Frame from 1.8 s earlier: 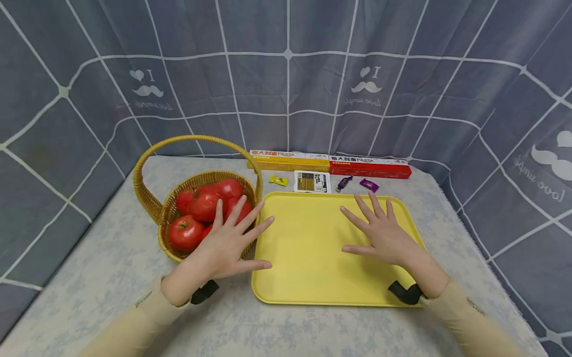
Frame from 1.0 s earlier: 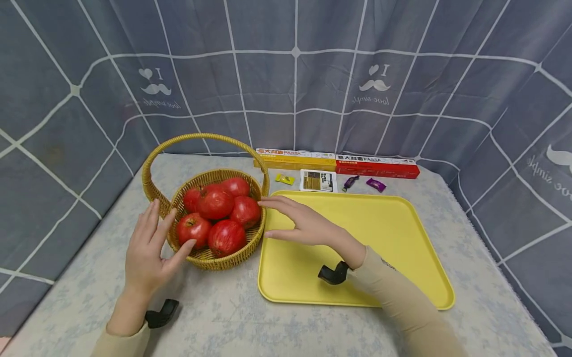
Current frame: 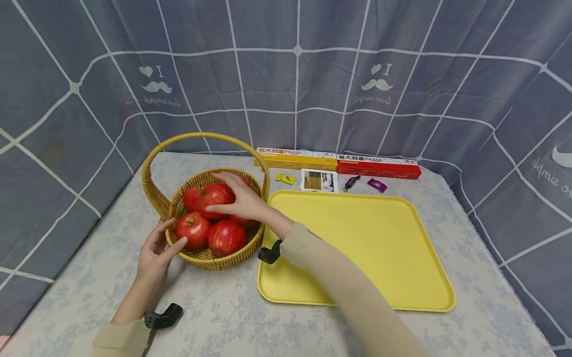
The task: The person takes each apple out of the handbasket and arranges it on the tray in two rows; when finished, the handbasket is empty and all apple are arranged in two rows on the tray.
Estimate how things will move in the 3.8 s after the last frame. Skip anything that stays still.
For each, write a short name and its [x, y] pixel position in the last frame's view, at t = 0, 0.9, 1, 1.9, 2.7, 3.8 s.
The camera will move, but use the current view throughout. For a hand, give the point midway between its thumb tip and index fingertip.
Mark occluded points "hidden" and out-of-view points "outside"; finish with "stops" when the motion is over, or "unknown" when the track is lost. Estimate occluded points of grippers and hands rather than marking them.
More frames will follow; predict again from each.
red apple: [215, 199] [218, 202] [222, 206] [298, 188] [288, 199] [288, 200]
right hand: [207, 191] [211, 201] [214, 204] [292, 183] [284, 195] [275, 186]

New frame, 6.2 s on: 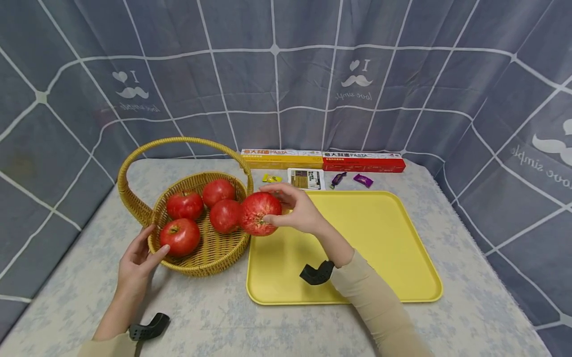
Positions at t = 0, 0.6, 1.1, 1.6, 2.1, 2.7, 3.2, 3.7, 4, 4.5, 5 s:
red apple: [260, 213] [322, 195] [333, 196] [328, 200] stops
red apple: [226, 216] [226, 216] [226, 216] [226, 216] [226, 216] [226, 216] [226, 216] [226, 216] [223, 216] [225, 230] [221, 236]
right hand: [260, 204] [319, 189] [323, 196] [317, 199] [323, 197] [321, 185] [257, 194] [211, 211] [205, 209] [205, 223] [206, 236]

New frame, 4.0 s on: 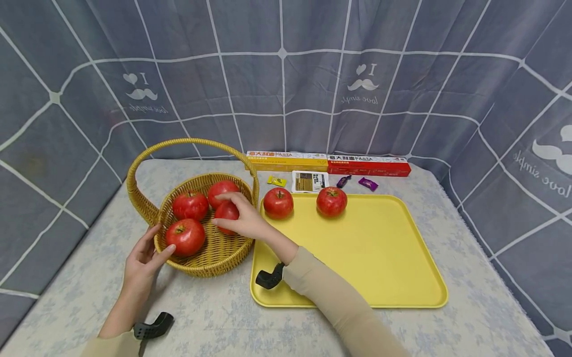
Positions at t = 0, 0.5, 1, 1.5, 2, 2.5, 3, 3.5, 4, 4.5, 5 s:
red apple: [229, 217] [230, 231] [226, 237] [227, 227] [282, 202] [354, 183] [374, 190] [381, 198] [385, 199] stops
right hand: [211, 210] [210, 223] [211, 236] [216, 228] [271, 201] [345, 178] [367, 182] [376, 189] [381, 189] [386, 174] [341, 171]

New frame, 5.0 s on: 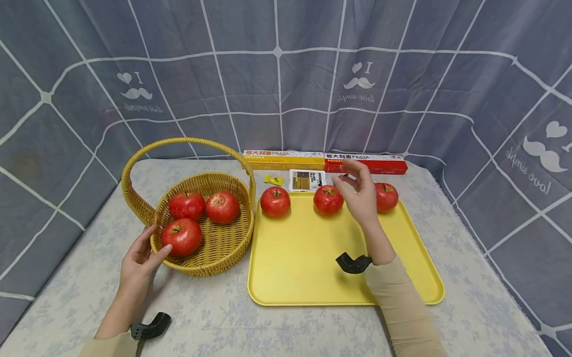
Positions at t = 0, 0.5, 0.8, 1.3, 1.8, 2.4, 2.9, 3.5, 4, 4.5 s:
red apple: [223, 207] [223, 207] [223, 207] [220, 206] [217, 215] [218, 228] [215, 241] [228, 232] [271, 246] [275, 260]
right hand: [337, 170] [250, 198] [221, 207] [208, 201] [207, 205] [203, 219] [200, 239] [219, 230] [261, 248] [266, 267]

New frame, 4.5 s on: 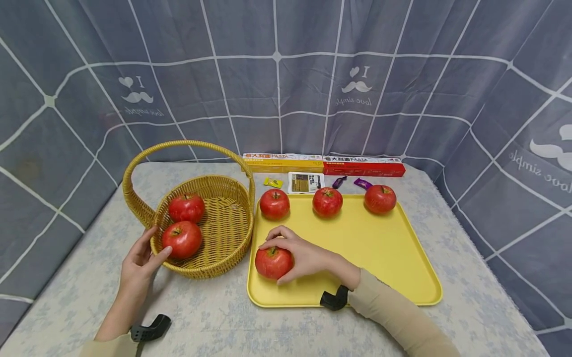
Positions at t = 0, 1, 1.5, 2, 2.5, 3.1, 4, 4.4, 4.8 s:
red apple: [181, 239] [181, 239] [181, 239] [181, 239] [181, 239] [186, 248] [256, 212] [321, 233] [333, 251]
right hand: [265, 268] [225, 214] [175, 201] [170, 217] [171, 230] [174, 248] [250, 212] [316, 231] [329, 251]

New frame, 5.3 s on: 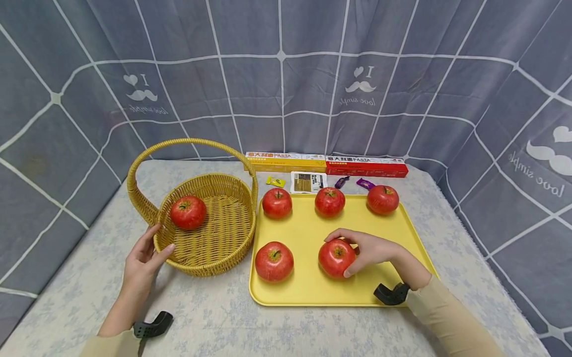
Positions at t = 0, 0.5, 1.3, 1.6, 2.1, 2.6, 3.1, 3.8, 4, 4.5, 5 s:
red apple: [188, 212] [188, 212] [188, 212] [188, 212] [186, 212] [185, 213] [183, 238] [212, 231] [241, 227] [345, 230] [401, 249]
right hand: [332, 260] [314, 225] [194, 189] [181, 193] [177, 205] [178, 213] [174, 237] [203, 228] [235, 224] [341, 228] [397, 247]

